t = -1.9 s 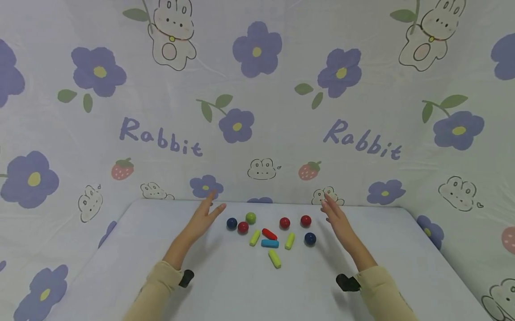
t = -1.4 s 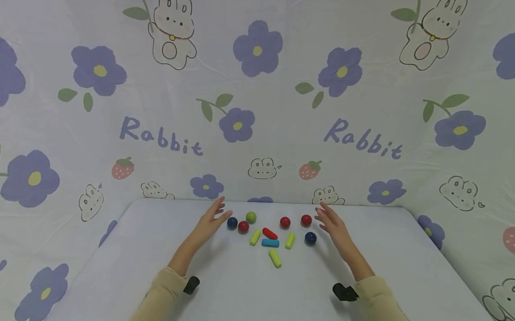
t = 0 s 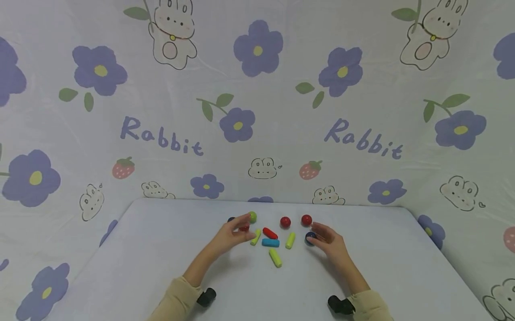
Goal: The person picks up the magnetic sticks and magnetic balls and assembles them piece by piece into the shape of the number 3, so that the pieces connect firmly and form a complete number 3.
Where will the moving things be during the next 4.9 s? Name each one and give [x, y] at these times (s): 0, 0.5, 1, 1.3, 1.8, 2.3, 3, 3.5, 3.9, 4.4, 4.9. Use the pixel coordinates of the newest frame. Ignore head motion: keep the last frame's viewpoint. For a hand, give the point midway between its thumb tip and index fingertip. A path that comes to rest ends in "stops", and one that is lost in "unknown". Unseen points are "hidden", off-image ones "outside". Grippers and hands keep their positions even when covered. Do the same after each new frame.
left hand: [257, 219] [265, 225] [272, 230] [275, 234] [277, 240] [279, 245] [277, 251] [274, 251] stops

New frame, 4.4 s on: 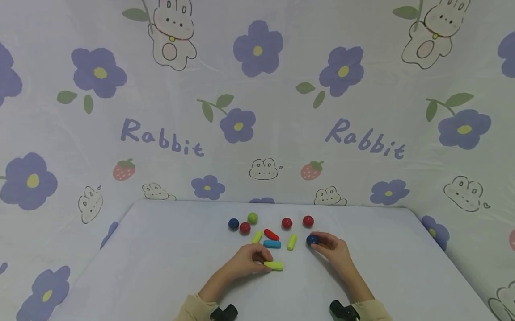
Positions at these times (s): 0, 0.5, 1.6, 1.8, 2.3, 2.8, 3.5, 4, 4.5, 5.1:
dark blue magnetic ball: [312, 240] [310, 244] [300, 254] [299, 255] [296, 258] [292, 261] stops
right hand: [311, 231] [310, 236] [300, 244] [299, 244] [296, 246] [293, 249] [290, 251] stops

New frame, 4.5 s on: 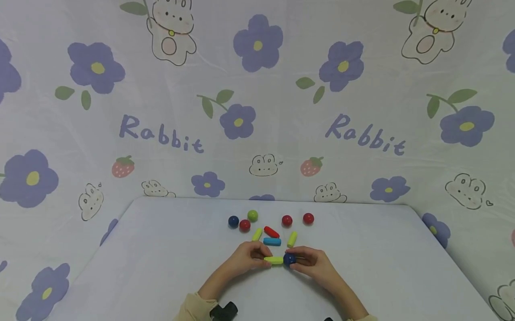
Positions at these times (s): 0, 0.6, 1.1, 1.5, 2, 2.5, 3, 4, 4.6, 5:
dark blue magnetic ball: [233, 221] [233, 221] [233, 221] [233, 221] [233, 221] [234, 223] [233, 223] [230, 225] [237, 234] [245, 241]
left hand: [274, 251] [275, 248] [271, 231] [256, 217] [246, 211] [243, 214] [243, 216] [240, 217] [245, 226] [253, 233]

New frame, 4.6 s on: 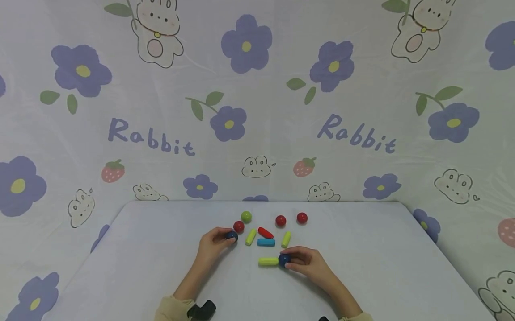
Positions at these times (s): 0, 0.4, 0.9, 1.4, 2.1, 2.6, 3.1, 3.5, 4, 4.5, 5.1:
dark blue magnetic ball: [232, 237] [240, 245] [244, 252] [248, 256] [252, 259] stops
left hand: [240, 228] [248, 235] [251, 242] [254, 246] [257, 249] [259, 250] [262, 248] [270, 245] [276, 248] stops

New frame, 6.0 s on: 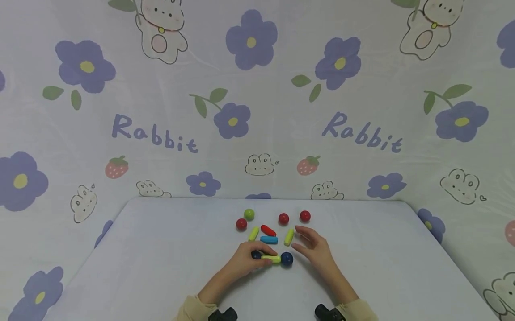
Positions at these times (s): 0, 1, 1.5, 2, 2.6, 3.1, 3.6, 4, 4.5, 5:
yellow magnetic stick: [289, 237] [289, 237] [289, 237] [289, 238] [287, 241] [287, 243] [287, 244] [287, 244] [285, 243] [279, 245]

